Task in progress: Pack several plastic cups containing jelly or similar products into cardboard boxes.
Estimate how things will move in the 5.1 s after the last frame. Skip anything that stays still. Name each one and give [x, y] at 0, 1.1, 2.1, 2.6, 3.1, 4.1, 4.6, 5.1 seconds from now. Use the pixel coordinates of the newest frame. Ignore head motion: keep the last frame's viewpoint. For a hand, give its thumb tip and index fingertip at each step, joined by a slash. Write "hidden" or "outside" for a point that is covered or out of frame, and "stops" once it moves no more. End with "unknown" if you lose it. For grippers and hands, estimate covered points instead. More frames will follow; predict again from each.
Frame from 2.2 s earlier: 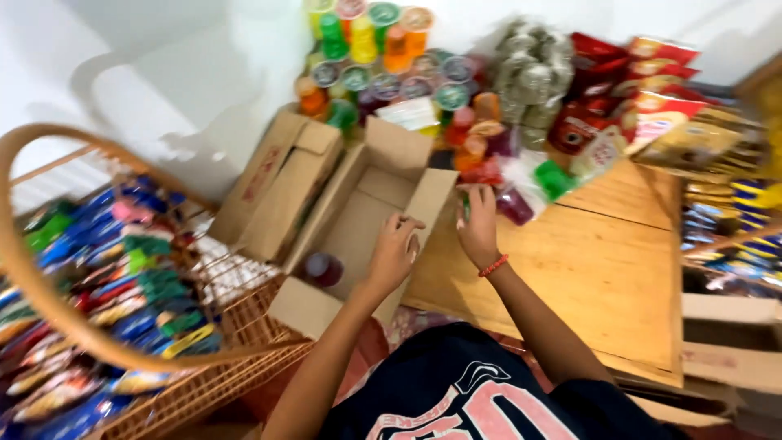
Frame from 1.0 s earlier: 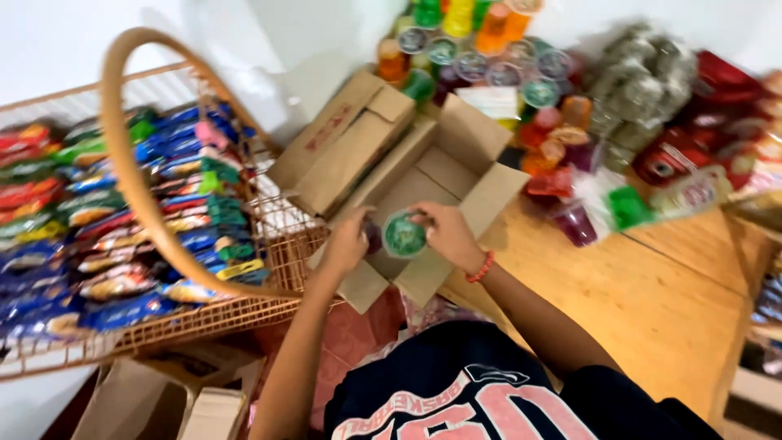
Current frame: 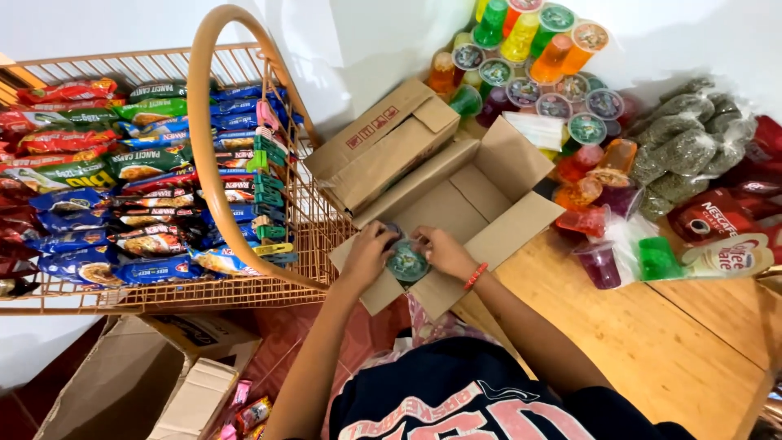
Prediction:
purple jelly cup: [598, 264] [598, 264] [591, 264] [540, 239] [504, 231] [400, 208] [365, 225] [375, 226]
red jelly cup: [583, 221] [583, 221] [583, 221] [583, 221] [564, 215] [508, 195] [434, 230] [435, 234]
left hand: [392, 254]/[396, 235] [403, 243]/[409, 230] [565, 281]/[605, 264] [573, 263]/[572, 221] [532, 250]/[524, 208] [427, 217]/[400, 193] [387, 229]/[357, 209] [399, 233]/[372, 210]
right hand: [416, 245]/[415, 238] [431, 245]/[431, 230] [592, 275]/[617, 261] [592, 251]/[596, 241] [570, 233]/[580, 221] [506, 209]/[524, 179] [432, 240]/[430, 210] [435, 245]/[432, 215]

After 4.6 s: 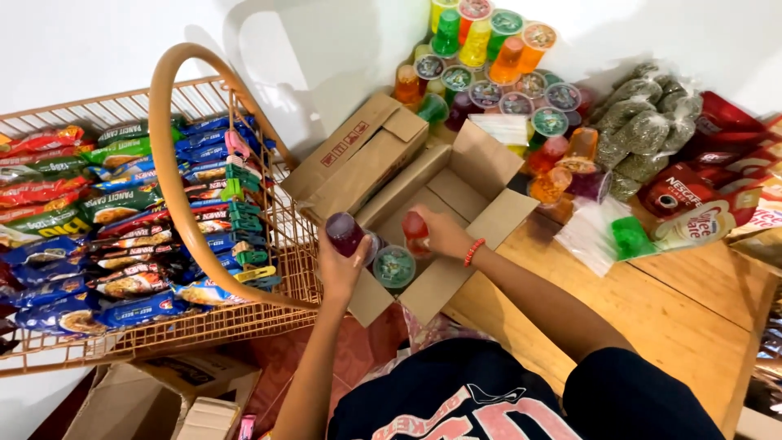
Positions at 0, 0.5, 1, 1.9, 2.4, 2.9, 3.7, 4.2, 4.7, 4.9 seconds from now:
purple jelly cup: [347, 235] [357, 235] [374, 228] [401, 222] [398, 224] [398, 222] [385, 230] stops
red jelly cup: [417, 232] [419, 236] [415, 258] stops
green jelly cup: [632, 237] [632, 237] [632, 237] [632, 237] [632, 237] [632, 237] [629, 250] [617, 249] [561, 255] [530, 241]
left hand: [368, 236]/[337, 220] [381, 238]/[352, 219] [395, 233]/[369, 211] [405, 268]/[375, 223] [406, 259]/[384, 231] [407, 258]/[393, 228] [568, 266]/[584, 258] [555, 276]/[566, 266] [573, 270]/[573, 234] [550, 257]/[540, 239]
right hand: [415, 243]/[410, 213] [420, 247]/[413, 218] [424, 251]/[412, 235] [398, 244]/[398, 204] [401, 229]/[400, 216] [414, 229]/[414, 213] [623, 270]/[679, 260] [617, 262]/[662, 251] [596, 269]/[619, 226] [598, 214]/[570, 206]

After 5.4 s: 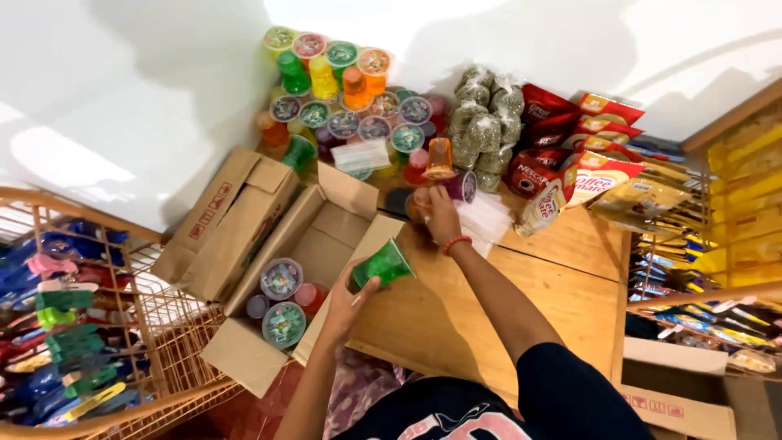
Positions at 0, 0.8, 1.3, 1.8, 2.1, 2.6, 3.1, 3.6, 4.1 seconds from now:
green jelly cup: [381, 265] [346, 269] [259, 326] [251, 348] [250, 345] [257, 335] [263, 303] [313, 259] [310, 276]
orange jelly cup: [420, 203] [412, 228] [324, 255] [294, 245] [306, 260] [300, 257] [294, 255] stops
left hand: [377, 278]/[372, 262] [340, 279]/[341, 263] [250, 338]/[256, 322] [242, 356]/[250, 341] [241, 353]/[248, 339] [259, 344]/[249, 331] [277, 313]/[252, 297] [309, 284]/[293, 261] [310, 299]/[281, 279]
right hand: [419, 211]/[427, 192] [434, 245]/[407, 223] [304, 266]/[311, 224] [281, 261]/[300, 238] [286, 251]/[302, 216] [291, 264]/[293, 247] [281, 240]/[279, 233] [318, 271]/[298, 243] [325, 289]/[294, 259]

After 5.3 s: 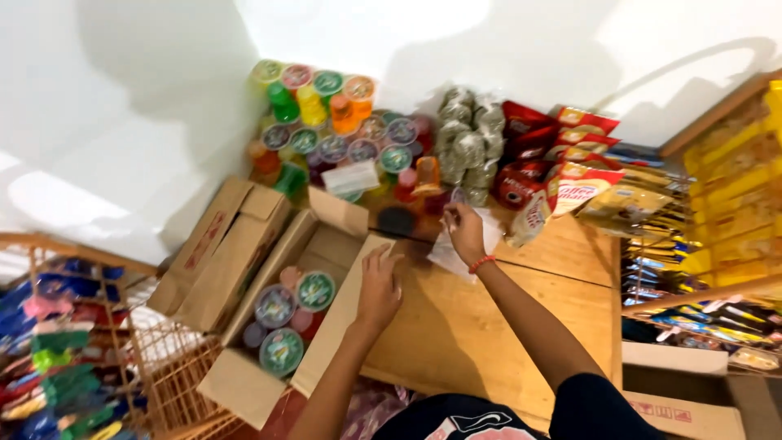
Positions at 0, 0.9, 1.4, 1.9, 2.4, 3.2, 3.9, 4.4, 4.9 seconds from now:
purple jelly cup: [445, 202] [442, 236] [424, 244] [410, 251] [365, 241] [307, 248] [309, 251] [311, 253] [299, 257]
orange jelly cup: [426, 175] [424, 228] [397, 248] [364, 262] [296, 277] [259, 304] [257, 305] [265, 306] [301, 261]
left hand: [394, 277]/[400, 255] [418, 247]/[405, 202] [405, 264]/[387, 231] [377, 278]/[351, 251] [306, 288]/[275, 273] [261, 308]/[245, 294] [261, 309]/[248, 296] [273, 311]/[252, 298] [310, 285]/[288, 255]
right hand: [445, 215]/[444, 209] [438, 206]/[440, 204] [401, 244]/[400, 227] [401, 243]/[401, 237] [357, 250]/[350, 223] [302, 245]/[304, 244] [306, 245]/[311, 248] [306, 251]/[322, 242] [287, 282]/[284, 242]

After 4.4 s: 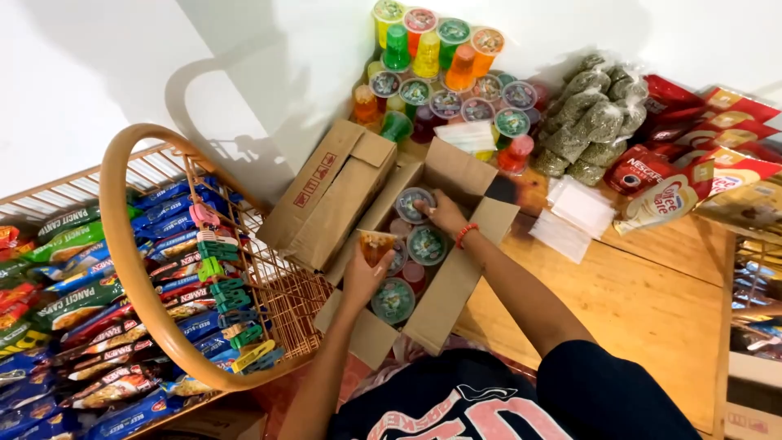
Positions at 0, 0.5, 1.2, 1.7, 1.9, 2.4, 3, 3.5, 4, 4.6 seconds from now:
orange jelly cup: [375, 247] [427, 208] [446, 206] [440, 225] stops
white plastic packet: [466, 137] [466, 137] [466, 137] [466, 137] [466, 137] [466, 137] [468, 147] [511, 192] stops
green jelly cup: [465, 156] [465, 156] [465, 156] [465, 156] [465, 156] [465, 156] [465, 156] [465, 156] [457, 147] [482, 167]
left hand: [394, 252]/[367, 237] [436, 233]/[417, 200] [435, 237]/[416, 204] [438, 238]/[426, 205] [434, 239]/[426, 209] [427, 232]/[426, 210] [469, 175]/[474, 156] [454, 178]/[452, 177] [430, 162]/[434, 142] [498, 180]/[463, 129]
right hand: [414, 202]/[425, 196] [421, 226]/[426, 186] [446, 224]/[447, 210] [439, 235]/[441, 224] [441, 228]/[435, 216] [456, 202]/[453, 195] [485, 166]/[485, 152] [497, 164]/[500, 152] [450, 161]/[464, 144] [525, 156]/[534, 147]

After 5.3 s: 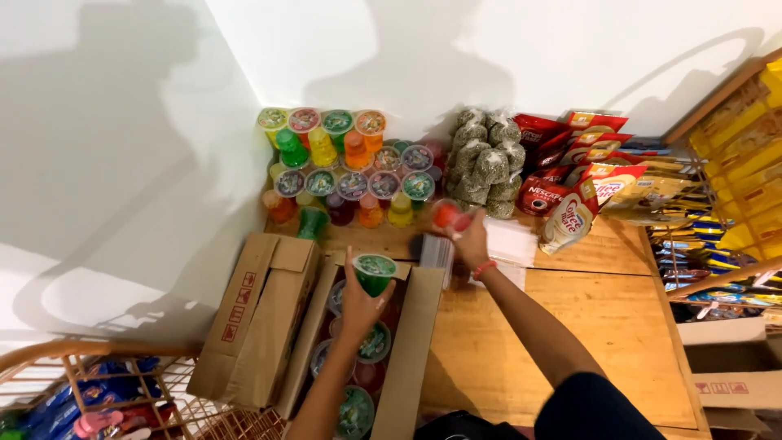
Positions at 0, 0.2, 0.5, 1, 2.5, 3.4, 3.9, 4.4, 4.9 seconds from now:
green jelly cup: [374, 274] [364, 271] [357, 275] [306, 311] [309, 347] [348, 301] [331, 304] [330, 312] [335, 311]
red jelly cup: [450, 218] [447, 225] [423, 266] [380, 261] [372, 304] [377, 304] hidden hidden hidden
left hand: [393, 282]/[346, 245] [385, 275]/[340, 243] [380, 275]/[335, 243] [337, 296]/[285, 273] [340, 315]/[286, 300] [362, 326]/[333, 286] [361, 322]/[334, 297] [361, 322]/[327, 291] [360, 326]/[326, 292]
right hand: [444, 228]/[469, 212] [455, 234]/[471, 224] [447, 259]/[439, 248] [396, 265]/[396, 267] [373, 324]/[376, 300] [375, 291]/[360, 269] [356, 308]/[344, 284] [352, 298]/[344, 269] [358, 297]/[353, 296]

